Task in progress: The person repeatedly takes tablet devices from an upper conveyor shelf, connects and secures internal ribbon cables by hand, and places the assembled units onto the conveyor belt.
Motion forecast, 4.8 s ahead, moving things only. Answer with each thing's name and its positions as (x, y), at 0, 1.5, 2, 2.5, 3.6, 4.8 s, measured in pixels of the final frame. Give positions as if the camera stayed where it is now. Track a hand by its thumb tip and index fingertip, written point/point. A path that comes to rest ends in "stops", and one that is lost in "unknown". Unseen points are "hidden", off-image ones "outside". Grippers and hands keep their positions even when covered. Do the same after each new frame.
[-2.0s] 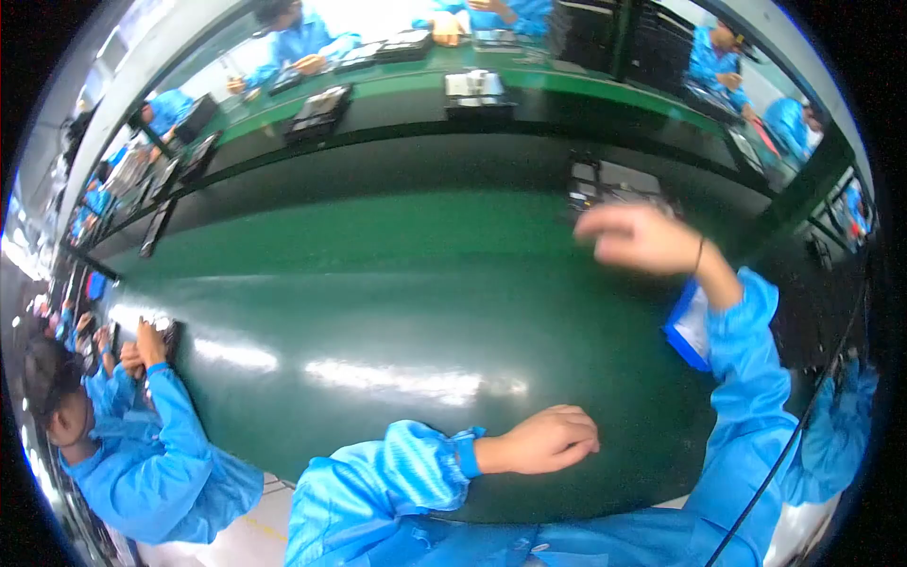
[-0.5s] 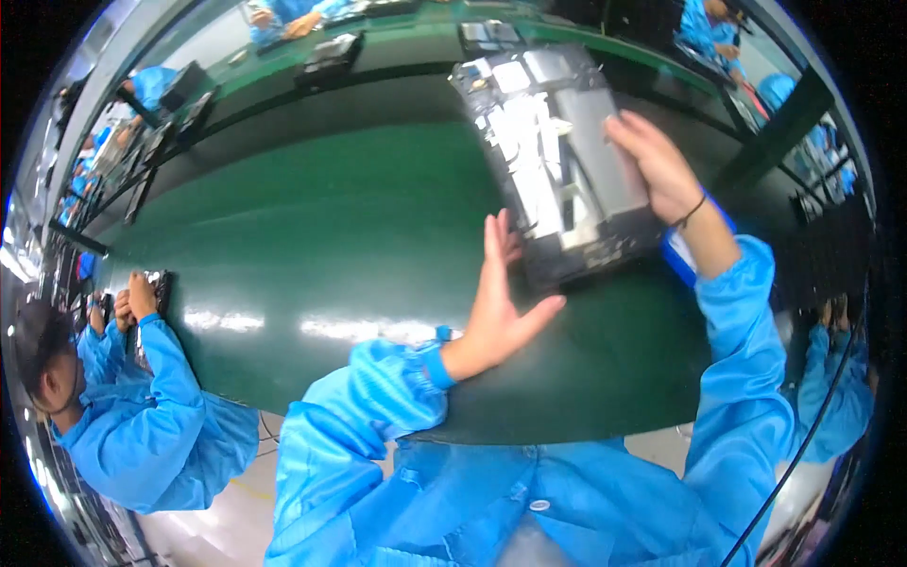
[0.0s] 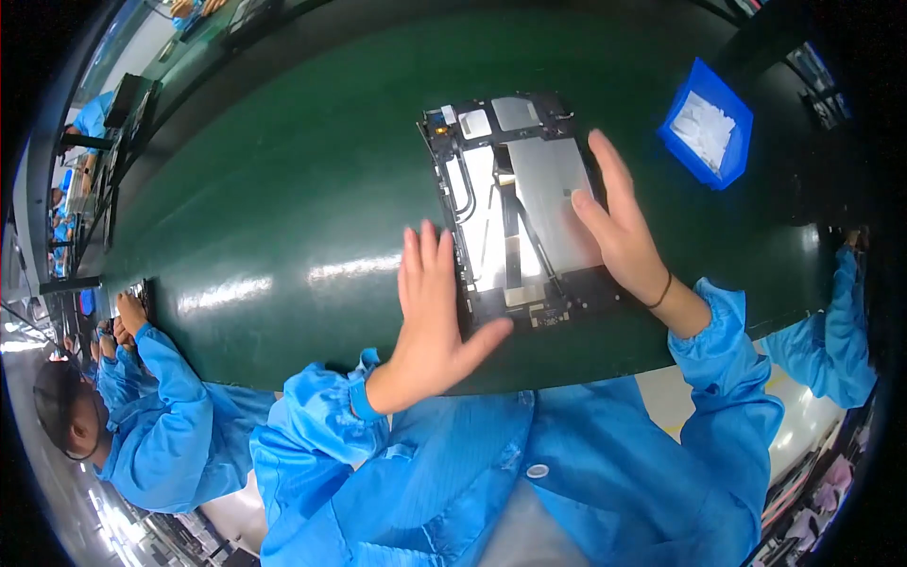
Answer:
left hand: (501, 325)/(446, 233) (508, 221)/(498, 206) (507, 218)/(499, 196) (497, 207)/(488, 197) (507, 304)/(520, 306) (542, 229)/(539, 218)
right hand: (581, 196)/(589, 143) (705, 125)/(706, 104) (558, 306)/(529, 274) (561, 250)/(565, 237) (597, 188)/(597, 181) (584, 293)/(579, 279)

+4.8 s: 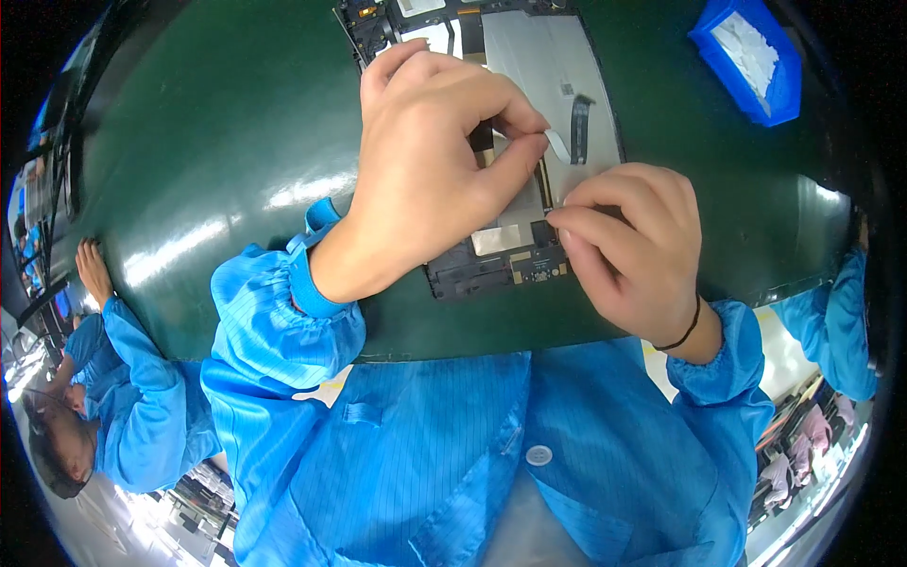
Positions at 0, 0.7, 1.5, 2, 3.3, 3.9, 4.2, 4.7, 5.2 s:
open tablet chassis with ribbon cables: (493, 135) (493, 135) (493, 135) (493, 135) (444, 93) outside hidden hidden hidden
left hand: (517, 144)/(513, 129) (489, 141)/(475, 132) (478, 139)/(479, 128) (476, 140)/(473, 131) (431, 191)/(363, 115) (404, 127)/(351, 64) (430, 137)/(444, 127) (430, 141)/(446, 137) (448, 164)/(449, 150)
right hand: (575, 234)/(570, 218) (549, 240)/(534, 217) (545, 236)/(531, 215) (542, 236)/(534, 218) (554, 149)/(574, 73) outside (371, 35)/(344, 27) (299, 68)/(275, 54) (412, 180)/(381, 147)

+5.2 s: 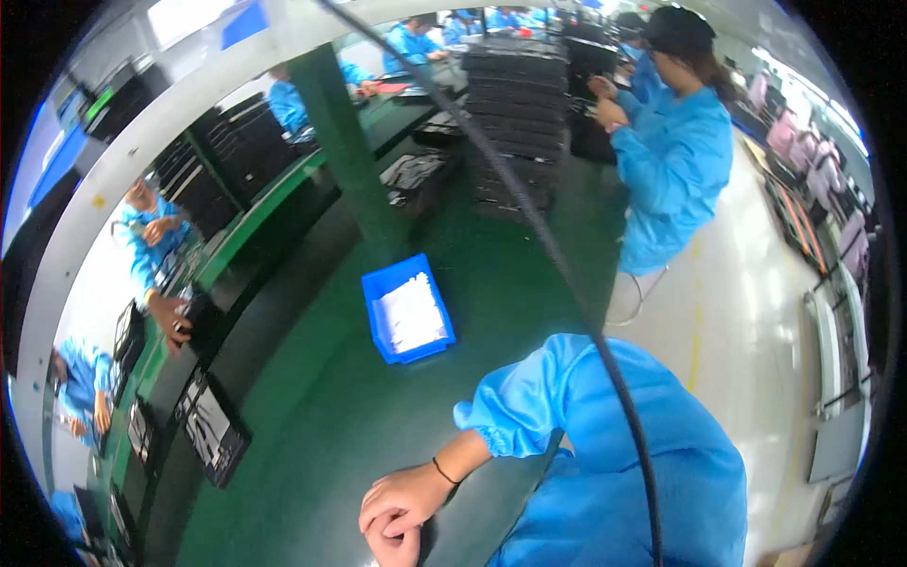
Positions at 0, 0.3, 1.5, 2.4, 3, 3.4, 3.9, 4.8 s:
left hand: (404, 513)/(399, 507) (414, 521)/(406, 511) (442, 515)/(440, 505) (441, 517)/(440, 505) (439, 516)/(438, 506) stops
right hand: (390, 535)/(367, 531) (403, 542)/(371, 546) (424, 523)/(380, 530) unknown

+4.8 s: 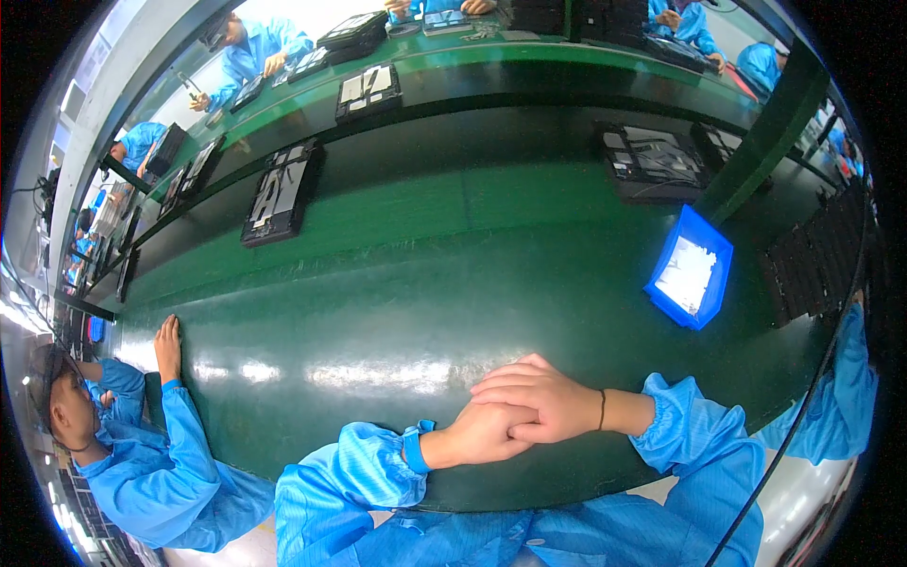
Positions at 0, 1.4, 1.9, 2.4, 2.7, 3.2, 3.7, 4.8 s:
open tablet chassis with ribbon cables: (652, 160) (652, 160) (652, 160) (652, 160) (652, 160) (652, 160) (540, 183) (498, 298)
left hand: (530, 436)/(534, 428) (530, 437)/(533, 430) (529, 438)/(533, 429) (529, 437)/(533, 429) (528, 440)/(533, 431) (537, 433)/(543, 428) (525, 435)/(531, 433) (477, 400)/(427, 329)

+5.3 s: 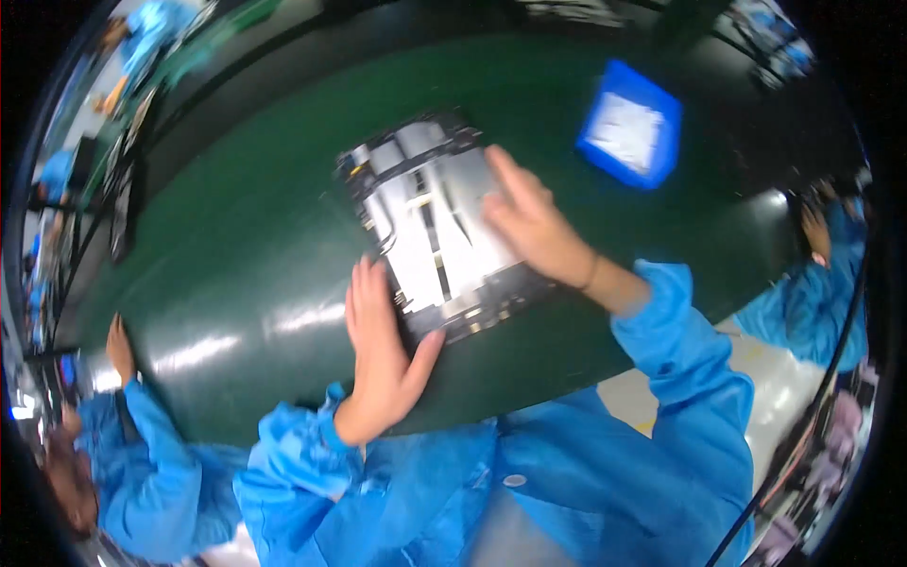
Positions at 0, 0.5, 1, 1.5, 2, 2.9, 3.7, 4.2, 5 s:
small white adhesive backing strip: hidden (450, 302) (460, 280) (647, 112) hidden hidden hidden hidden hidden
left hand: (434, 332)/(388, 268) (438, 331)/(451, 324) (456, 311)/(463, 308) (465, 253)/(456, 247) (446, 240)/(437, 232) (476, 290)/(482, 277) (470, 243)/(463, 242) (471, 241)/(460, 236) (464, 238)/(452, 232)
right hand: (482, 204)/(491, 151) (473, 299)/(459, 282) (479, 292)/(472, 278) (652, 109)/(653, 99) (514, 325)/(489, 301) (500, 277)/(501, 268) (602, 187)/(601, 174) (519, 299)/(512, 289) (511, 292)/(506, 281)

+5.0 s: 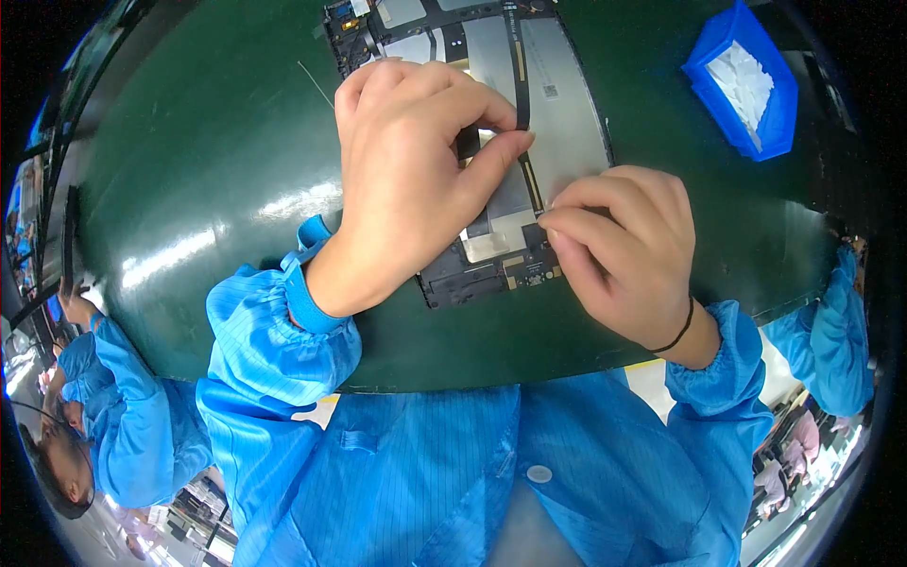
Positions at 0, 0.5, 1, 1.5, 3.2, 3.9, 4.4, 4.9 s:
open tablet chassis with ribbon cables: (479, 139) (479, 139) (479, 139) (476, 106) hidden hidden hidden hidden
open tablet chassis with ribbon cables: hidden hidden hidden hidden outside (527, 83) (499, 139) (499, 139)
left hand: (511, 138)/(494, 125) (511, 138)/(493, 123) (509, 117)/(458, 17) (417, 152)/(335, 76) (559, 71)/(520, 6) (508, 297)/(380, 170) (502, 197)/(484, 143) (477, 281)/(477, 286)
right hand: (564, 234)/(564, 221) (563, 236)/(562, 221) (553, 234)/(541, 173) (587, 141)/(601, 54) unknown

